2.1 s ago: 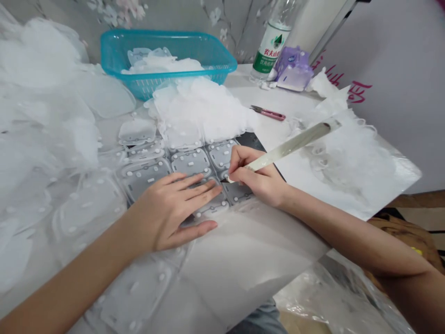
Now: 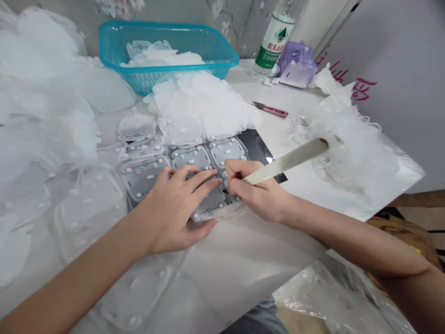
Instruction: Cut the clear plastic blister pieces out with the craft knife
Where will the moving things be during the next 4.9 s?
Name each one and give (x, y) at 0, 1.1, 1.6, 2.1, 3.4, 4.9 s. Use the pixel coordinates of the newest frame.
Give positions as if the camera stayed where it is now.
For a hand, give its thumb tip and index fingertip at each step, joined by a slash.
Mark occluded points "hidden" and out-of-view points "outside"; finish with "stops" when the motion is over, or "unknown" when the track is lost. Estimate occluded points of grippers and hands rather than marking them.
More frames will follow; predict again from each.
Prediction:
long pale craft knife: (284, 163) (287, 156) (279, 187) (274, 200) (263, 203) (259, 194)
left hand: (213, 215)/(219, 182) (210, 216)/(217, 202) (209, 218)/(218, 202) (209, 217)/(217, 204) (205, 210)/(213, 172) (207, 205)/(213, 174)
right hand: (230, 182)/(242, 188) (232, 173)/(242, 179) (228, 179)/(234, 183) (232, 180)/(233, 182) (209, 205)/(215, 209) (215, 211)/(228, 214)

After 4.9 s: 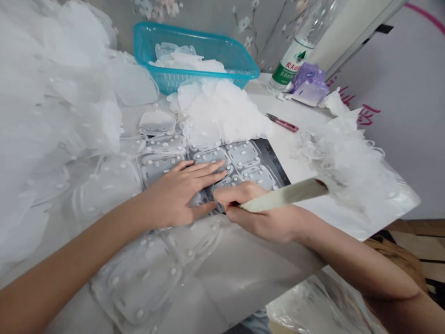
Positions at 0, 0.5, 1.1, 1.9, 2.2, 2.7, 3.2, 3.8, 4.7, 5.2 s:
long pale craft knife: (278, 198) (288, 199) (294, 198) (296, 193) (293, 182) (295, 197) (297, 195) (296, 194) (299, 194) (296, 179)
left hand: (220, 204)/(226, 175) (215, 197)/(226, 174) (216, 195)/(223, 167) (219, 198)/(224, 167) stops
right hand: (231, 209)/(246, 213) (229, 206)/(243, 214) (234, 199)/(243, 208) (239, 205)/(254, 208) (237, 200)/(251, 207) (232, 198)/(244, 207) (233, 198)/(246, 208) (233, 201)/(249, 205) (238, 204)/(252, 207) (234, 195)/(244, 203)

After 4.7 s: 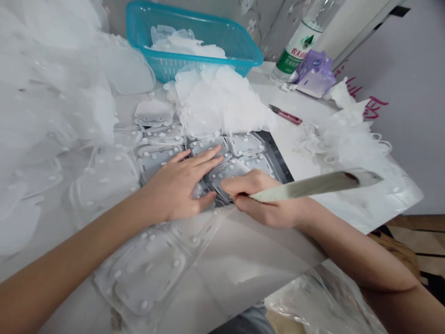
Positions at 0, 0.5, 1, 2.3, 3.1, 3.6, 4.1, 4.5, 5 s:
long pale craft knife: (302, 187) (300, 172) (297, 184) (299, 180) (288, 162) (277, 174) (284, 190) (287, 207) (284, 197)
left hand: (216, 192)/(223, 160) (216, 194)/(224, 161) (216, 193)/(224, 161) (215, 193)/(225, 162) (209, 189)/(224, 161) (210, 189)/(223, 162) (208, 181)/(224, 163) stops
right hand: (237, 198)/(252, 201) (234, 189)/(244, 196) (230, 193)/(240, 201) (235, 184)/(242, 194) (235, 182)/(245, 189) (224, 183)/(231, 184) (226, 184)/(233, 193) (223, 188)/(232, 198) (225, 185)/(231, 195)

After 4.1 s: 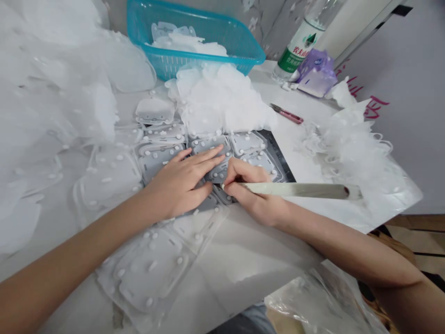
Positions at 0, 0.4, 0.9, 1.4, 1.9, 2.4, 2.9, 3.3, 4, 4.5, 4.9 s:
long pale craft knife: (286, 189) (289, 205) (287, 196) (281, 170) (281, 179) (312, 125) (298, 129) (287, 133) (291, 126) (287, 124) (284, 123)
left hand: (209, 180)/(225, 162) (210, 181)/(225, 159) (210, 181)/(225, 160) (206, 181)/(224, 162) (206, 182)/(226, 160) (205, 180)/(225, 171) (238, 199)/(247, 184) (239, 197)/(246, 179) (239, 196)/(246, 173) (240, 194)/(244, 175) (238, 195)/(245, 181)
right hand: (228, 183)/(235, 192) (225, 187)/(234, 196) (226, 183)/(233, 194) (226, 181)/(237, 189) (225, 180)/(233, 187) (265, 150)/(273, 156) (256, 154)/(269, 160) (252, 157)/(266, 161) (254, 158)/(267, 163) (254, 159)/(268, 162) (254, 162)/(269, 163)

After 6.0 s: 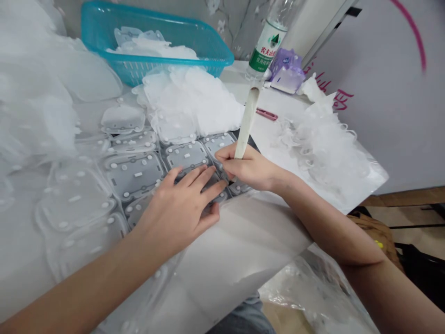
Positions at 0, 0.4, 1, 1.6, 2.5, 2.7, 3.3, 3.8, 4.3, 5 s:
long pale craft knife: (245, 126) (241, 132) (277, 109) (262, 115) (256, 115) (253, 113) (259, 113) (259, 115) (257, 118) (263, 112)
right hand: (229, 170)/(236, 173) (228, 177)/(236, 177) (240, 151)/(247, 151) (213, 141)/(244, 144) (214, 144)/(242, 143) (222, 152)/(237, 147) (226, 149)/(241, 145) (223, 145)/(243, 146) (220, 147)/(239, 148) (231, 148)/(247, 144)

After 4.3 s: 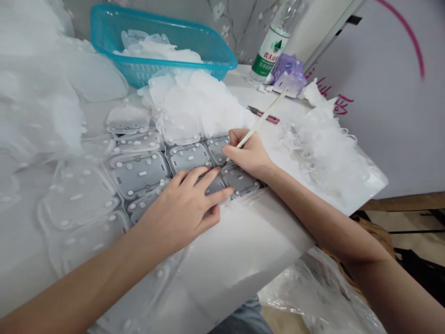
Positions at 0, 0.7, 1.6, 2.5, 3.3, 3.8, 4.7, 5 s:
long pale craft knife: (261, 121) (266, 115) (264, 124) (269, 113) (338, 97) (144, 125) (176, 140) (181, 153)
clear plastic blister sheet: (143, 194) (143, 194) (143, 194) (143, 194) (159, 211) (132, 225) (138, 219) (138, 219)
left hand: (216, 204)/(229, 192) (217, 204)/(230, 191) (217, 205)/(230, 193) (216, 205)/(229, 191) (156, 242)/(153, 185) (103, 196)/(89, 160) (121, 209)/(127, 187) (150, 223)/(144, 173)
right hand: (224, 148)/(242, 149) (234, 150)/(250, 146) (227, 152)/(242, 151) (240, 149)/(254, 145) (255, 107)/(282, 127) (74, 95)/(104, 133) (120, 129)/(134, 133) (104, 169)/(124, 166)

